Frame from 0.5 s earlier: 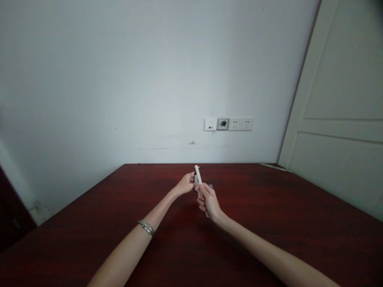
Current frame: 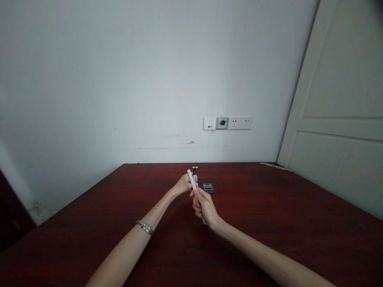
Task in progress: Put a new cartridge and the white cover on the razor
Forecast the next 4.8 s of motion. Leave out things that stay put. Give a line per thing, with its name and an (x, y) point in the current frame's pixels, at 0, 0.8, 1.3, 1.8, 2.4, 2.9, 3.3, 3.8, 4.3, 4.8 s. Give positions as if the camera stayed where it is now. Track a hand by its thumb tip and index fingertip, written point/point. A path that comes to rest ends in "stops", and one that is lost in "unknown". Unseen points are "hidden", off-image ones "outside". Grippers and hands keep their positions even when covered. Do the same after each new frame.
silver and black razor handle: (195, 176) (194, 180) (194, 177) (192, 178) (194, 178) (194, 180) (196, 181) (204, 187) (202, 185) (200, 183)
white cleaning brush: (197, 195) (204, 185) (211, 181) (210, 184) (213, 182) (211, 183) (215, 178) (217, 178) (225, 172) (217, 174)
left hand: (199, 186)/(197, 183) (198, 185)/(200, 178) (196, 182)/(199, 177) (194, 180)/(196, 181) (195, 181)/(199, 180) (195, 183)/(198, 182) (201, 185)/(198, 182) (209, 191)/(206, 188) (208, 190)/(204, 186) (206, 189)/(202, 185)
right hand: (195, 188)/(193, 194) (205, 184)/(201, 175) (209, 182)/(204, 173) (210, 186)/(204, 177) (213, 185)/(206, 175) (212, 186)/(204, 178) (217, 180)/(210, 171) (218, 181)/(211, 172) (225, 174)/(220, 166) (216, 175)/(212, 169)

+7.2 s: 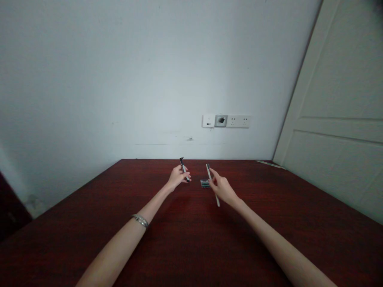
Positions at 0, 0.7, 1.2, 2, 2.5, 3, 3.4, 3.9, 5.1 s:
white cleaning brush: (213, 185) (199, 195) stops
razor cartridge with green strip: hidden hidden hidden (204, 183) (204, 183) (204, 183) (205, 176) (199, 174) (197, 169)
left hand: (190, 173)/(187, 170) (190, 171)/(187, 168) (190, 171)/(187, 169) (189, 172)/(187, 170) (191, 175)/(189, 172) (192, 179)/(192, 176) (195, 175)/(193, 176) (196, 175)/(195, 175) (189, 168)/(188, 168)
right hand: (210, 180)/(209, 169) (197, 191)/(198, 191) (196, 190)/(197, 190) (206, 182)/(205, 183) (205, 183)/(204, 184) (206, 182)/(205, 184) (207, 176)/(206, 178) (200, 173)/(199, 175) (201, 171)/(199, 169)

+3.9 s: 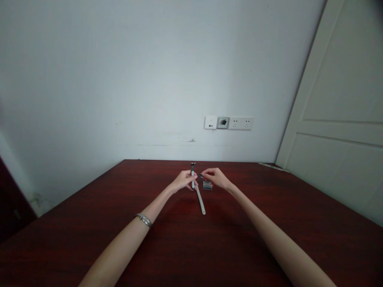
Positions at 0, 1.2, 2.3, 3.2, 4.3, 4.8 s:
silver and black razor handle: (193, 175) (185, 168) (197, 179) stops
razor cartridge with green strip: (202, 175) (200, 170) (198, 166) stops
left hand: (198, 176)/(197, 177) (191, 169)/(191, 169) (205, 185)/(200, 181) stops
right hand: (202, 174)/(201, 176) (204, 172)/(201, 170) (202, 167)/(200, 165) (201, 169)/(198, 166) stops

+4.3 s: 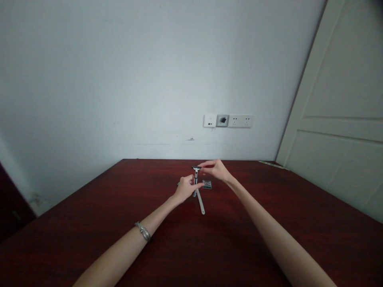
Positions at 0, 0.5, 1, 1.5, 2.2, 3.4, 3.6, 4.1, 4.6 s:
silver and black razor handle: (196, 180) (195, 180) (191, 172) (190, 171) (189, 188) (188, 192) stops
razor cartridge with green strip: (196, 167) (196, 167) (189, 157) (189, 156) (187, 178) (185, 183) stops
razor cartridge with green strip: (178, 183) (178, 183) (178, 183) (178, 183) (178, 183) (179, 183) (178, 182) (186, 174) (192, 178)
left hand: (203, 185)/(197, 184) (203, 184)/(198, 183) (195, 168)/(196, 170) (192, 165)/(197, 169) (178, 181)/(173, 184) (177, 185)/(177, 187) (175, 183)/(175, 185) (183, 175)/(183, 179) (189, 178)/(189, 181)
right hand: (201, 170)/(198, 167) (201, 170)/(197, 168) (202, 165)/(203, 169) (189, 180)/(193, 185) (188, 194)/(191, 196) (194, 181)/(200, 187) (201, 177)/(206, 185) (198, 174)/(195, 170) (196, 175)/(194, 175)

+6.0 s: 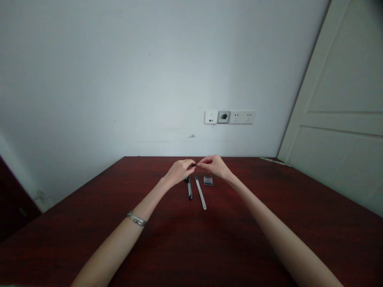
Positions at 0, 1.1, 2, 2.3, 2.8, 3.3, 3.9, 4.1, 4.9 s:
razor cartridge with green strip: (194, 165) (197, 165) (196, 167) (206, 174) (207, 179) stops
left hand: (194, 168)/(196, 166) (192, 167)/(194, 164) (193, 169)/(195, 165) (190, 168)/(191, 167) (188, 169)/(190, 170) (188, 171)/(190, 171) (188, 171)/(188, 173) stops
right hand: (199, 164)/(198, 166) (202, 164)/(200, 166) (202, 168)/(200, 168) (209, 175)/(209, 175) (212, 181)/(212, 181) (212, 179)/(209, 179) stops

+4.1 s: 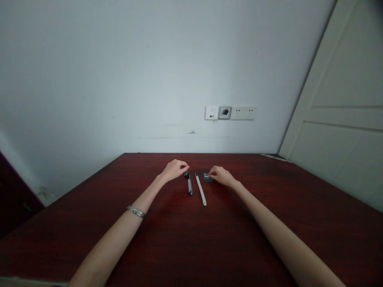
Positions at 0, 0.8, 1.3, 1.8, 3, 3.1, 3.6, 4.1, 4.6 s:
razor cartridge with green strip: (207, 175) (207, 176) (206, 175) (207, 175) (208, 171) (209, 169) (209, 163) (206, 166) (205, 169)
left hand: (188, 167)/(188, 169) (188, 168)/(188, 170) (197, 177)/(197, 168) (205, 185)/(206, 168) (206, 183)/(208, 172) (207, 180)/(207, 171) (209, 172)/(208, 172) (203, 168)/(204, 171) (201, 169)/(202, 172)
right hand: (209, 175)/(209, 177) (210, 175)/(208, 177) (210, 177)/(208, 175) (212, 175)/(210, 175) (210, 171)/(209, 172) (211, 168)/(210, 169) (210, 163)/(209, 162) (208, 165)/(208, 162) (209, 170)/(207, 169)

